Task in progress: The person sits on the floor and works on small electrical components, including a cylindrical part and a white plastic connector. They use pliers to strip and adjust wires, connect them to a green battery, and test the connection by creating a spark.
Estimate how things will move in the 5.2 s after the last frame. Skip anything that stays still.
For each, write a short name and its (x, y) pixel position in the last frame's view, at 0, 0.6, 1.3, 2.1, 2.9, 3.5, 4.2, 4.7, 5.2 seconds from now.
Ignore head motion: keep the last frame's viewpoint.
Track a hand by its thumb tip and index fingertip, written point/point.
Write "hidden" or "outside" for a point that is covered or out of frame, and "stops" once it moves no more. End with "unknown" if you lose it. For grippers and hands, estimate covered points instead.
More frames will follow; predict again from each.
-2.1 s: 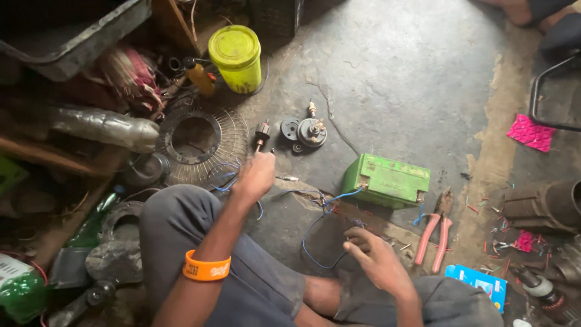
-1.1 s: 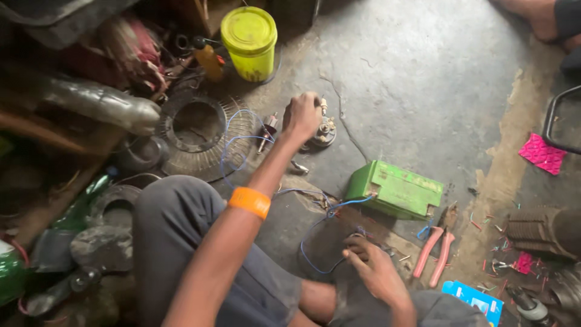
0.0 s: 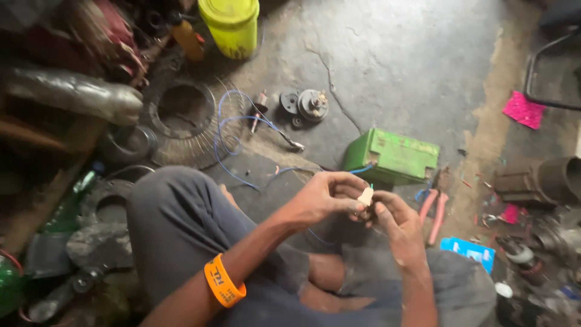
white plastic connector: (366, 196) (367, 205) (363, 211) (371, 213) (373, 206) (371, 204) (366, 208) (371, 205) (366, 211)
left hand: (360, 206)/(368, 192) (360, 213)/(368, 201) (366, 219)/(369, 209) (368, 214)/(375, 213) (366, 199)/(376, 202) (365, 209)/(370, 202) (363, 216)/(368, 203) (368, 209)/(371, 206) (366, 201)/(369, 210)
right hand: (379, 207)/(371, 197) (380, 210)/(375, 199) (379, 212)/(374, 206) (389, 213)/(380, 210) (389, 205)/(381, 202) (390, 205)/(382, 203) (385, 211)/(375, 202) (385, 210)/(377, 200) (376, 212)/(374, 204)

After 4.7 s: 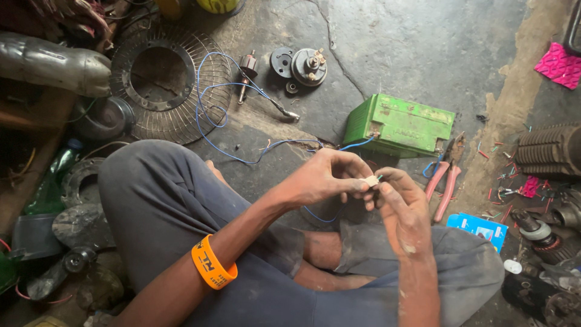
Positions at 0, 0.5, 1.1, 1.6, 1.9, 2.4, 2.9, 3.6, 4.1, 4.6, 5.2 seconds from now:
white plastic connector: (371, 181) (366, 187) (365, 189) (368, 192) (353, 185) hidden hidden (347, 154) (366, 163) (369, 166) (371, 175)
pink-handled pliers: (448, 172) (448, 172) (448, 172) (448, 172) (448, 172) (448, 172) (450, 164) (402, 210) (379, 208) stops
left hand: (366, 186)/(370, 182) (365, 177)/(368, 186) (363, 174)/(370, 198) (370, 190)/(369, 203) (359, 191)/(360, 186) (347, 172)/(348, 175) unknown
right hand: (386, 187)/(378, 174) (376, 188)/(375, 179) (380, 184)/(383, 190) (378, 184)/(378, 190) (365, 182)/(368, 192) (375, 180)/(373, 191) (448, 154)/(463, 155) (394, 236)/(381, 192) (375, 244)/(366, 197) (367, 241)/(367, 205) (367, 237)/(370, 203)

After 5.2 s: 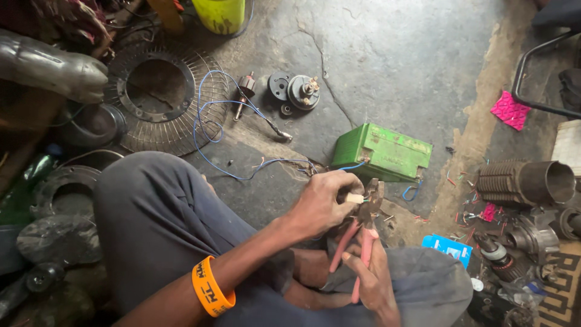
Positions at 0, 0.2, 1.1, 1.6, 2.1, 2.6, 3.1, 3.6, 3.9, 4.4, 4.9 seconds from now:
white plastic connector: (355, 198) (354, 198) (351, 207) (350, 213) (348, 215) (349, 216) (350, 221) (346, 220) (355, 225) stops
pink-handled pliers: (361, 233) (362, 233) (354, 239) (359, 248) (357, 252) (368, 258) (367, 259) (361, 258) (366, 264) (358, 263) (361, 260)
left hand: (359, 201)/(359, 189) (357, 202)/(358, 192) (349, 213)/(343, 206) (351, 219)/(346, 213) (347, 223)/(342, 218) (355, 226)/(351, 217) (359, 232)/(351, 226) (353, 232)/(349, 216) (357, 233)/(358, 222) (354, 234)/(352, 222) (362, 231)/(358, 226)
right hand: (348, 257)/(351, 224) (350, 260)/(351, 223) (348, 266)/(344, 239) (352, 280)/(345, 245) (358, 293)/(339, 257) (370, 303)/(345, 250) (367, 306)/(346, 251) (347, 288)/(346, 249) (359, 302)/(346, 261) (347, 299)/(345, 253) (345, 285)/(347, 246)

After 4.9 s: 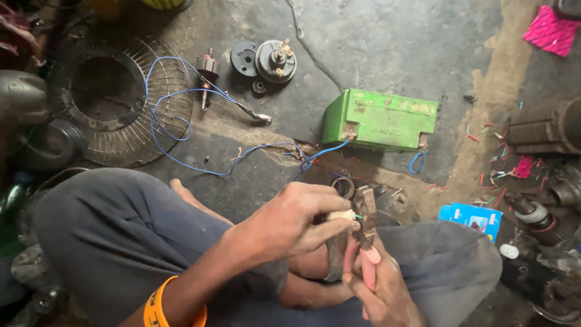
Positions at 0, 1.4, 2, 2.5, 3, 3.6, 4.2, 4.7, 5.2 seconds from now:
white plastic connector: (342, 216) (341, 231) (349, 230) (344, 237) (348, 238) (342, 233) (338, 218) (340, 219) (340, 214)
pink-handled pliers: (364, 248) (376, 250) (373, 252) (381, 257) (378, 258) (370, 255) (355, 245) (357, 244) (361, 238)
left hand: (352, 225)/(349, 218) (349, 244)/(338, 234) (344, 239)/(340, 225) (345, 251)/(349, 232) (349, 253)/(350, 232) (351, 246)/(338, 234) (343, 228)/(328, 239) (349, 227)/(331, 234) (350, 222)/(334, 219)
right hand: (349, 276)/(349, 231) (359, 282)/(362, 244) (356, 289)/(357, 241) (372, 306)/(365, 251) (368, 304)/(364, 245) (351, 287)/(361, 233) (338, 272)/(344, 231) (339, 265)/(342, 253) (342, 264)/(343, 244)

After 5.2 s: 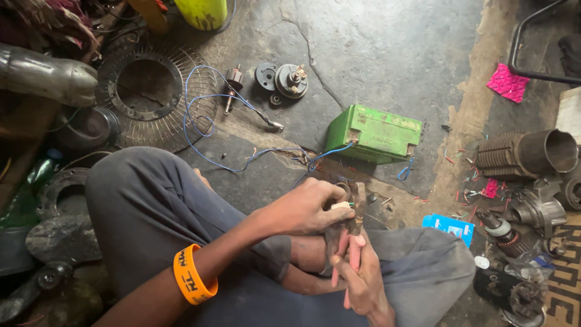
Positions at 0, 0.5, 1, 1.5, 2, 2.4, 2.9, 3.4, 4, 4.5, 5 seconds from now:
white plastic connector: (340, 206) (337, 209) (339, 210) (339, 206) (336, 197) (332, 191) (333, 187) (335, 189) (336, 188) (337, 187) (343, 194)
pink-handled pliers: (354, 237) (351, 241) (366, 238) (371, 233) (361, 234) (357, 233) (352, 233) (354, 234) (353, 236) (365, 226) (315, 212)
left hand: (349, 212)/(335, 212) (340, 214)/(330, 213) (344, 215)/(332, 212) (346, 213)/(345, 203) (347, 203)/(343, 190) (343, 197)/(337, 186) (343, 195)/(335, 177) (345, 196)/(338, 187) (349, 194)/(345, 186) (351, 192)/(347, 187) (346, 199)/(348, 196)
right hand: (337, 259)/(338, 242) (344, 273)/(334, 243) (360, 274)/(346, 233) (365, 267)/(360, 250) (354, 269)/(349, 225) (350, 260)/(346, 225) (350, 263)/(346, 225) (351, 264)/(345, 229) (354, 267)/(343, 236) (356, 229)/(357, 212) (351, 203)/(355, 182)

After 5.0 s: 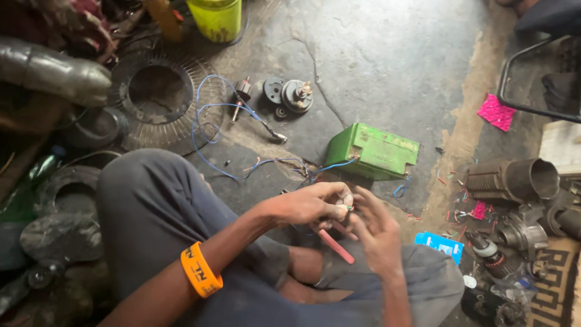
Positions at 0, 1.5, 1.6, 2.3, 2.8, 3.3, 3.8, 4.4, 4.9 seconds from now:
white plastic connector: (342, 208) (332, 192) (334, 192) (324, 179) (322, 171) (328, 168) (334, 177) (337, 177) (338, 180)
pink-handled pliers: (320, 231) (320, 231) (320, 231) (317, 218) (349, 221) (350, 209) (349, 204) stops
left hand: (345, 214)/(347, 210) (341, 196)/(342, 192) (340, 196)/(341, 190) (331, 179)/(333, 176) (331, 168)/(334, 168) (331, 172)/(329, 154) (338, 177)/(336, 160) (342, 184)/(338, 162) (341, 186)/(333, 169)
right hand: (349, 218)/(354, 197) (334, 225)/(340, 206) (319, 238)/(329, 211) (328, 231)/(334, 211) (353, 231)/(347, 213) (354, 228)/(345, 205) (348, 223)/(346, 202) (346, 224)/(346, 207) (346, 223)/(356, 194)

